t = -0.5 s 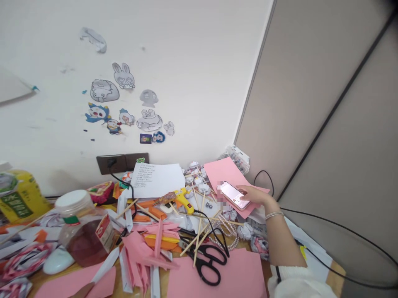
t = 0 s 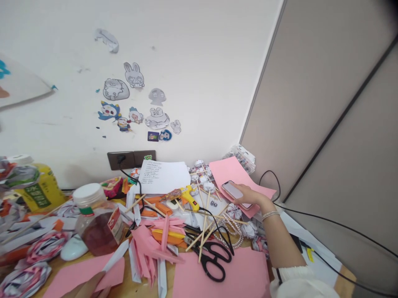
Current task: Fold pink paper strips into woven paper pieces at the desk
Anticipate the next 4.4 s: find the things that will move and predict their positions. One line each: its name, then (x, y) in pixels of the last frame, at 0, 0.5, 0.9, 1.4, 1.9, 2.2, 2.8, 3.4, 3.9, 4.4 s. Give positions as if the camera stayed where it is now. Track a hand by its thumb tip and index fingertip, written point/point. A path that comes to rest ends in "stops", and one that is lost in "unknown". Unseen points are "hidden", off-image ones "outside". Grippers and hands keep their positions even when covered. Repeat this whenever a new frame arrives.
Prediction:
right hand: (235, 203)/(230, 183) (239, 198)/(234, 184) (242, 198)/(236, 185) (237, 192)/(233, 183) (233, 189)/(236, 179) (237, 187)/(236, 179) (233, 188)/(237, 179) (251, 206)/(242, 187) (244, 202)/(235, 186) (235, 197)/(231, 182)

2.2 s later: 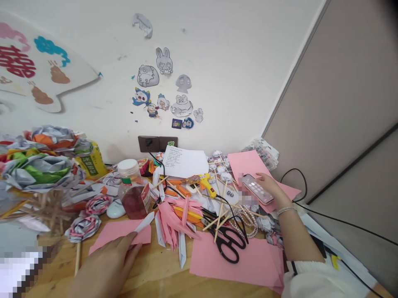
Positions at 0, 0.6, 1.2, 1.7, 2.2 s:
right hand: (255, 181)/(254, 173) (250, 181)/(255, 172) (269, 200)/(260, 181) (262, 196)/(253, 179) (253, 189)/(249, 174)

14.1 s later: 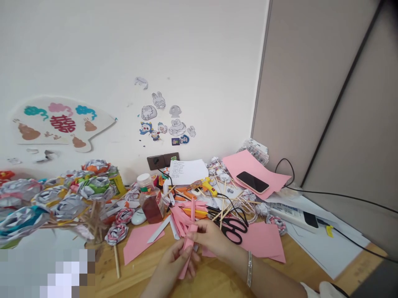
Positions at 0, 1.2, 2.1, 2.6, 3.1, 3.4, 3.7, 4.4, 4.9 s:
pink paper strip: (187, 249) (189, 256) (192, 246) (190, 243) (187, 261) (187, 256) (185, 259) (185, 263) (185, 265)
left hand: (194, 243)/(197, 253) (200, 248)/(200, 255) (198, 267)/(193, 266) (198, 261)/(192, 264) (189, 241)/(196, 259) (192, 243)/(195, 244) (191, 241)/(192, 248) stops

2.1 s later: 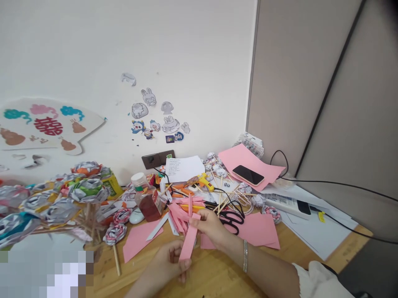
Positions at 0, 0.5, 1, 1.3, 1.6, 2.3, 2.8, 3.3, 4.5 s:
pink paper strip: (189, 240) (187, 238) (184, 255) (184, 250) (183, 253) (183, 257) (182, 259) (181, 258) (183, 223)
left hand: (196, 260)/(191, 259) (195, 254)/(190, 257) (186, 236)/(193, 252) (189, 238)/(193, 238) (188, 236)/(189, 242) (187, 236)/(188, 243) (188, 236)/(190, 243) (185, 236)/(186, 245) (177, 231)/(175, 239)
right hand: (189, 222)/(195, 225) (192, 216)/(195, 227) (188, 223)/(192, 232) (187, 225)/(186, 231) (184, 230)/(185, 235) (184, 231)/(189, 237) (187, 230)/(188, 236) (186, 232)/(179, 229) (185, 244)/(178, 240)

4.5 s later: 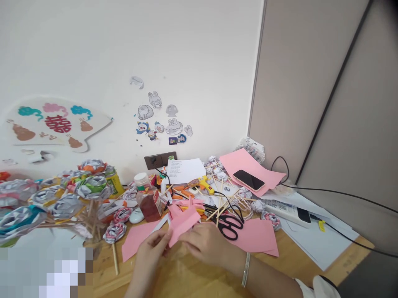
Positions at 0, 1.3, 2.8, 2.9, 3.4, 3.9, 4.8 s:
pink paper strip: (183, 224) (183, 219) (180, 225) (179, 229) (181, 256) (182, 261) (180, 264)
left hand: (176, 232)/(175, 240) (187, 236)/(181, 248) (186, 236)/(185, 243) (181, 232)/(181, 240) (186, 238)/(188, 247) (184, 237)/(185, 245) (184, 237)/(188, 243)
right hand: (185, 246)/(178, 241) (188, 233)/(186, 233) (188, 236)/(186, 215) (187, 240)/(185, 216) (186, 229)/(185, 235) (184, 234)/(184, 240) (182, 238)/(186, 239)

